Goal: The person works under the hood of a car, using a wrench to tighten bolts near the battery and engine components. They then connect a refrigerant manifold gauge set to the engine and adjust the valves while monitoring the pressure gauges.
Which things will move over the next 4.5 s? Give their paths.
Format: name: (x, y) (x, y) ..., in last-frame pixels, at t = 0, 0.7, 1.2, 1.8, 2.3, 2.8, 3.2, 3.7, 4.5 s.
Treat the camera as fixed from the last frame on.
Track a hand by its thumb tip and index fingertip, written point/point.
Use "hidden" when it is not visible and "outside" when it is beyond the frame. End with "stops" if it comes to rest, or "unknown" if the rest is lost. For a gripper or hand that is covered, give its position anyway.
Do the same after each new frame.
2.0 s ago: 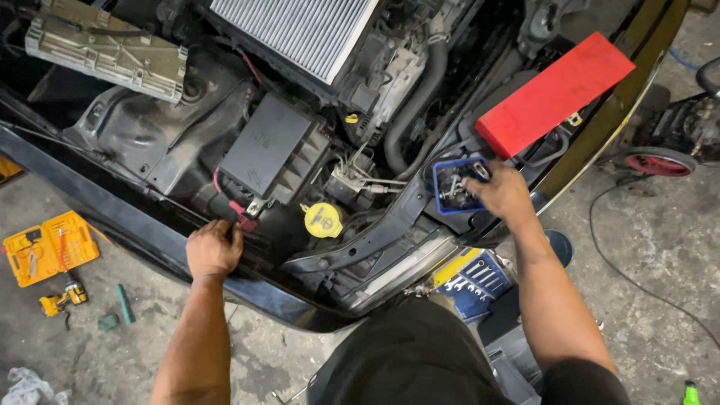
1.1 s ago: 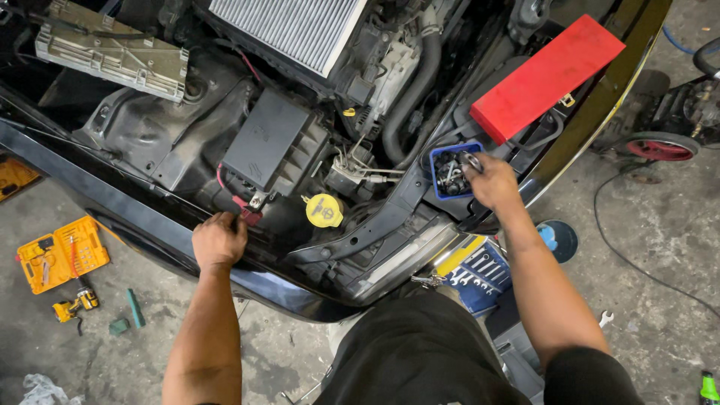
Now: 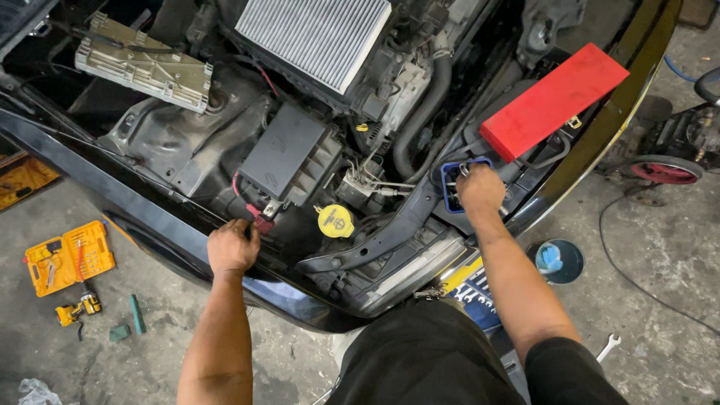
L-shaped metal socket wrench: (466, 172) (510, 204) (524, 200) (529, 204) (547, 207) (521, 211) (516, 220) (493, 219) (428, 164)
left hand: (254, 226)/(248, 227) (256, 224)/(249, 226) (255, 224)/(248, 228) (256, 225)/(249, 228) (258, 224)/(250, 229) (257, 224)/(250, 227) (256, 225)/(248, 229) (259, 229)/(252, 228) (272, 225)/(274, 222)
right hand: (465, 175)/(469, 173) (494, 192)/(493, 180) (514, 193)/(509, 179) (534, 189)/(522, 185) (559, 190)/(557, 178) (507, 195)/(505, 191) (503, 194)/(498, 188) (476, 201)/(473, 204) (440, 172)/(438, 164)

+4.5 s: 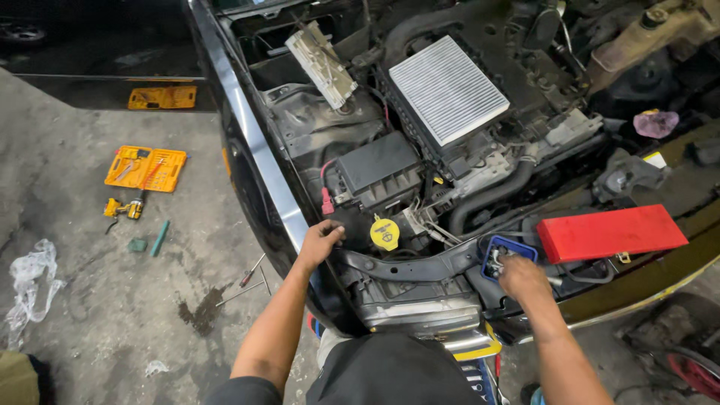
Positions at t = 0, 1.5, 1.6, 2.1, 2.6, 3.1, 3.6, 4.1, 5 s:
L-shaped metal socket wrench: (496, 260) outside outside outside outside outside outside outside outside
red metal socket set case: (611, 234) (611, 234) (611, 234) (611, 234) (611, 234) (611, 234) (682, 312) (655, 287) (644, 264)
left hand: (342, 229)/(343, 228) (348, 311)/(357, 300) (362, 307)/(367, 298) (366, 313)/(365, 308) outside (565, 388)/(565, 370) (601, 330)/(628, 280) (575, 292)/(588, 262) (575, 258)/(577, 241)
right hand: (504, 272)/(505, 265) outside outside outside outside outside outside outside outside

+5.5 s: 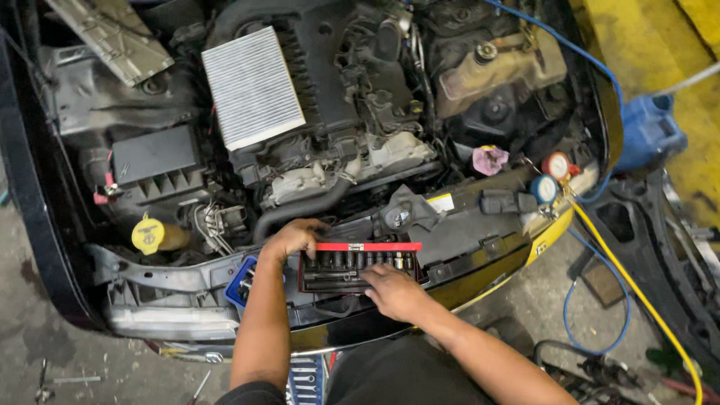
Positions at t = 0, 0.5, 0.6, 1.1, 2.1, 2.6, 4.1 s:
red metal socket set case: (359, 264) (360, 266) (353, 267) (353, 278) stops
manifold gauge set with red and blue dials: (555, 185) (555, 185) (555, 185) (555, 185) (555, 185) (555, 185) (572, 195)
left hand: (312, 255)/(327, 232) (325, 275)/(331, 246) (338, 279)/(330, 249) (323, 267)/(301, 246) (438, 150)/(431, 123) (522, 156)/(531, 123) (569, 236)/(547, 223)
right hand: (367, 294)/(362, 276) (464, 251)/(463, 244) (462, 237)/(458, 231) (449, 216)/(447, 202) (451, 229)/(447, 221) (530, 275)/(528, 266) (605, 194)/(598, 189)

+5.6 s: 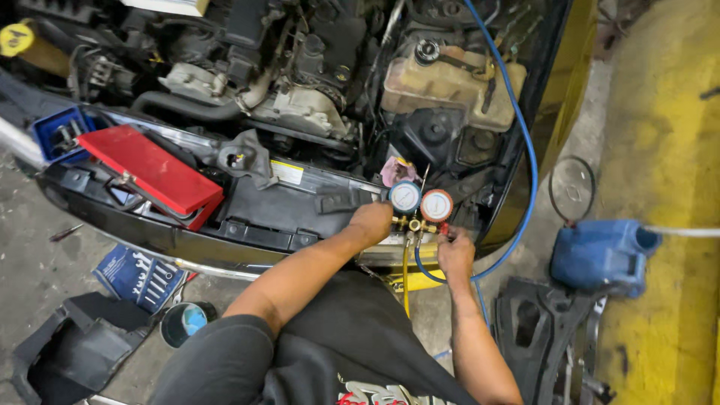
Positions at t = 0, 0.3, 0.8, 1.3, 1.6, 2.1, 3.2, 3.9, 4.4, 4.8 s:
manifold gauge set with red and blue dials: (419, 211) (418, 218) stops
left hand: (383, 221)/(384, 216) (382, 227)/(384, 221) (388, 235)/(387, 211) (385, 239)/(378, 211) stops

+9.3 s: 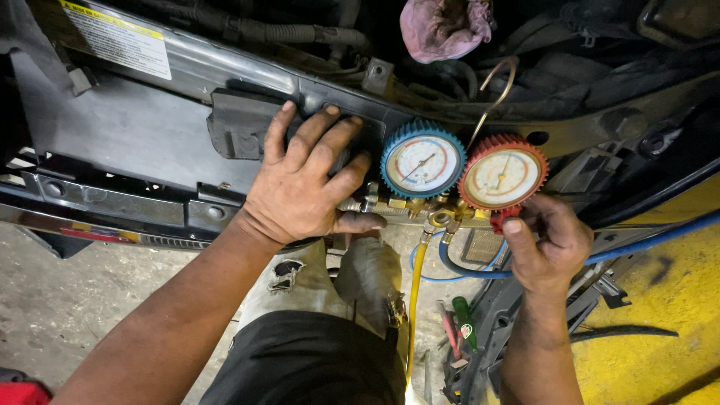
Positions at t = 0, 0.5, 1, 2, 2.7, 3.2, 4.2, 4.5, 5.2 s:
manifold gauge set with red and blue dials: (459, 182) (459, 181) (459, 181) (459, 176) (458, 174) (461, 176) (463, 172) stops
right hand: (509, 219)/(523, 203) (509, 217)/(524, 202) (511, 218)/(528, 206) (517, 216)/(528, 203) (518, 214)/(534, 203) (519, 215)/(534, 203) (521, 210)/(536, 200) stops

